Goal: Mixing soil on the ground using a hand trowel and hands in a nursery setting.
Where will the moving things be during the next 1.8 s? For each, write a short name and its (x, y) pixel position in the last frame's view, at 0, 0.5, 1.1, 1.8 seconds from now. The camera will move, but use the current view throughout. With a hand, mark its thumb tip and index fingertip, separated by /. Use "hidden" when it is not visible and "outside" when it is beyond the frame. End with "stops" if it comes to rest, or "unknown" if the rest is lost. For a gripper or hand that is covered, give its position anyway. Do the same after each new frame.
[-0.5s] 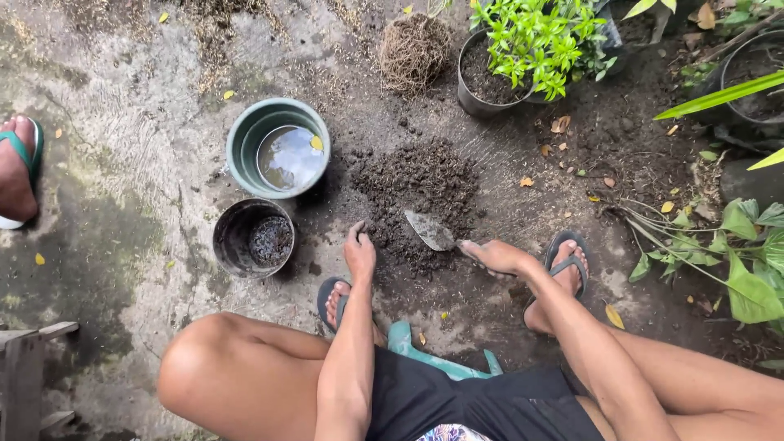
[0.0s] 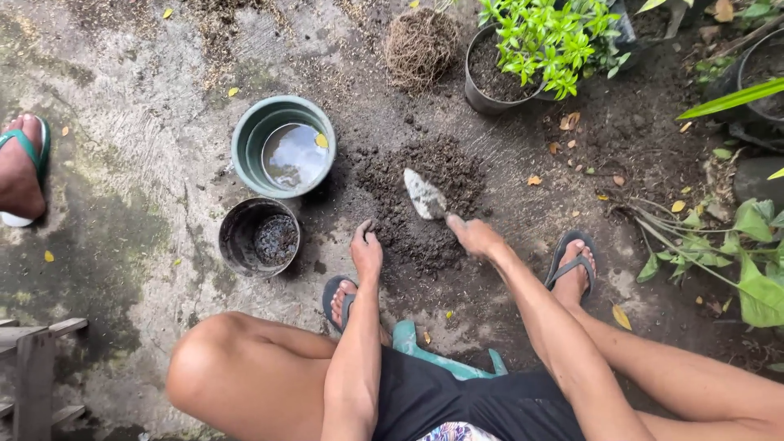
metal hand trowel: (429, 200) (445, 237) (452, 231) (487, 143)
right hand: (445, 221)/(460, 241) (477, 228)/(501, 253) (483, 234)/(501, 254) (504, 170)/(513, 171)

